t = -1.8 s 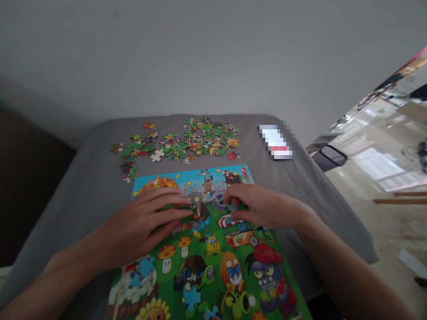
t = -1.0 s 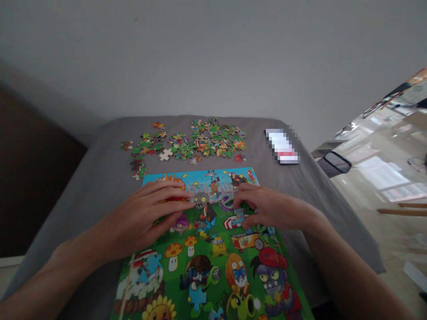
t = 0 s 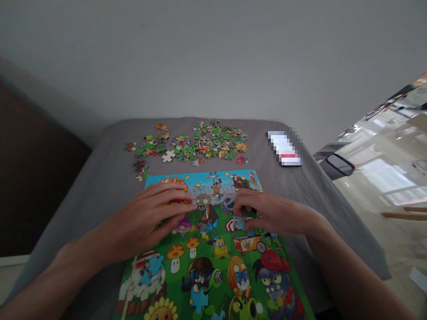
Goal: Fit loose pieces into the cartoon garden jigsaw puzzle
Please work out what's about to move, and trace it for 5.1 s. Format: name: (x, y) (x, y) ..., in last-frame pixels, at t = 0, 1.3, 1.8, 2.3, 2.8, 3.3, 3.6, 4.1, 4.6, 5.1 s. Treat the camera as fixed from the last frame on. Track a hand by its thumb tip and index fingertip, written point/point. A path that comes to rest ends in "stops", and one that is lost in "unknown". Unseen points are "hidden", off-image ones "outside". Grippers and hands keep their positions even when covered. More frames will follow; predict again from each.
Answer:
light blue puzzle piece: (240, 218) (195, 194) (196, 192) (199, 191) hidden hidden hidden hidden hidden hidden
sky-blue puzzle piece: (199, 300) (199, 300) (199, 300) (199, 300) (199, 300) (199, 300) (197, 301) (236, 177) (242, 175) (244, 174)
left hand: (181, 215)/(197, 210) (182, 211)/(191, 197) (186, 211)/(194, 195) (192, 213)/(195, 198) (195, 212)/(196, 196) (192, 209)/(196, 194) stops
right hand: (245, 226)/(236, 219) (200, 194)/(196, 191) (201, 194)/(201, 191) (202, 206)/(204, 196) (205, 200)/(201, 191) (204, 295)/(193, 275) (203, 303)/(192, 296) (233, 183)/(232, 182) (233, 178)/(230, 178) (234, 177)/(234, 175)

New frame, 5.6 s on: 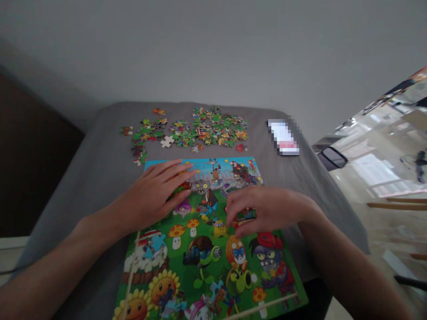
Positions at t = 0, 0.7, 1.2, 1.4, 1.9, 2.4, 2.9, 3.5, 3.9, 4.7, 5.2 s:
blue puzzle piece with dark and white markings: (217, 288) (212, 290) (227, 166) (217, 165) (219, 170) (215, 166) (212, 162) stops
left hand: (190, 193)/(197, 174) (188, 219)/(197, 213) (183, 272)/(189, 262) unknown
right hand: (235, 238)/(229, 235) (217, 294)/(212, 290) (228, 170)/(225, 165) (216, 169)/(216, 168) (211, 173)/(211, 171) (215, 168)/(217, 167) (213, 161)/(210, 162) (213, 159)/(212, 160) (216, 165)/(218, 166) (214, 167)/(212, 168) (216, 167)/(216, 167)

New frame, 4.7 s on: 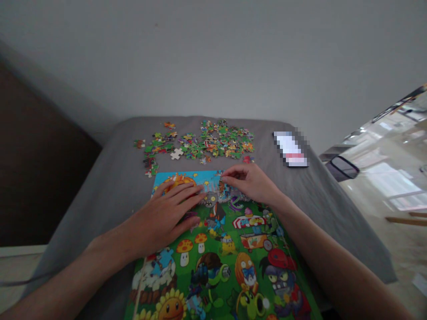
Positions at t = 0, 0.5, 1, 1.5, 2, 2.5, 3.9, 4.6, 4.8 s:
dark patterned puzzle piece with blue edge: (196, 277) (196, 277) (196, 277) (196, 277) (196, 277) (203, 281) (265, 184) (263, 182) (263, 178)
left hand: (200, 219)/(207, 197) (199, 218)/(207, 197) (199, 219)/(206, 198) (200, 219)/(208, 199) (198, 215)/(204, 194) (192, 209)/(199, 188) (188, 213)/(200, 190) (191, 216)/(202, 193) (190, 216)/(202, 194)
right hand: (222, 179)/(221, 180) (225, 180)/(224, 179) (223, 187)/(214, 180) (224, 203)/(217, 194) (218, 223)/(210, 211) (208, 294)/(204, 293) (264, 186)/(264, 187) (261, 183)/(264, 185) (260, 189)/(258, 181)

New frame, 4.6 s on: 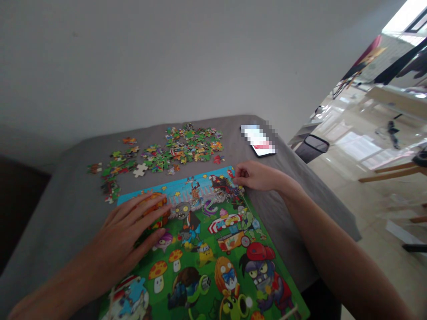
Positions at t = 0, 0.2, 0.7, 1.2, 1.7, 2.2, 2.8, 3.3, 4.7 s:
dark patterned puzzle piece with blue edge: (236, 180) (235, 176) (235, 176) (233, 175) (233, 175) (226, 184) (226, 184) (226, 184) hidden
plain blue puzzle piece: (136, 290) (136, 290) (136, 290) (136, 290) (136, 290) (136, 290) (136, 290) (136, 290) (193, 177)
left hand: (163, 236)/(172, 208) (163, 236)/(172, 209) (162, 237)/(173, 209) (158, 230)/(166, 203) (153, 216)/(158, 194) (162, 217)/(166, 193) (158, 217)/(166, 194) (161, 218)/(167, 194) (154, 220)/(160, 195)
right hand: (234, 182)/(238, 182) (233, 188)/(231, 180) (233, 188)/(231, 178) (230, 178)/(239, 173) (231, 177)/(235, 176) (261, 279)/(241, 244) outside/(135, 276) (196, 308)/(183, 280) (197, 179)/(197, 174)

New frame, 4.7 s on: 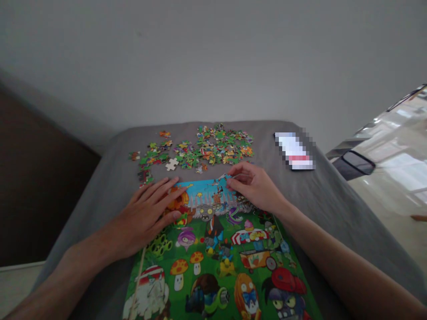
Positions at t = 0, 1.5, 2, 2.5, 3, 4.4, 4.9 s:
left hand: (179, 214)/(186, 189) (180, 213)/(183, 185) (153, 183)/(161, 170) (157, 194)/(163, 174) (157, 193)/(165, 176) (163, 177)/(167, 165) (165, 162)/(171, 163)
right hand: (227, 182)/(227, 176) (221, 213)/(215, 193) (236, 198)/(225, 183) (240, 194)/(234, 176) (236, 190)/(233, 171) (238, 200)/(229, 194) (241, 198)/(231, 195)

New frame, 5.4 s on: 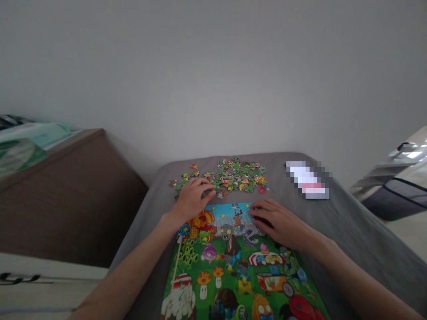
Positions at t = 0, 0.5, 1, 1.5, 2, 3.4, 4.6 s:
gray and orange puzzle piece: (222, 195) (224, 193) (213, 218) (211, 220) (210, 220) (206, 222) (208, 224)
left hand: (212, 192)/(214, 189) (221, 192)/(223, 193) (214, 215)/(215, 222) (209, 219)/(213, 219) (209, 219)/(207, 222) (202, 224)/(204, 227) (211, 226)/(211, 221)
right hand: (255, 221)/(247, 216) (257, 221)/(247, 216) (258, 213)/(249, 211) stops

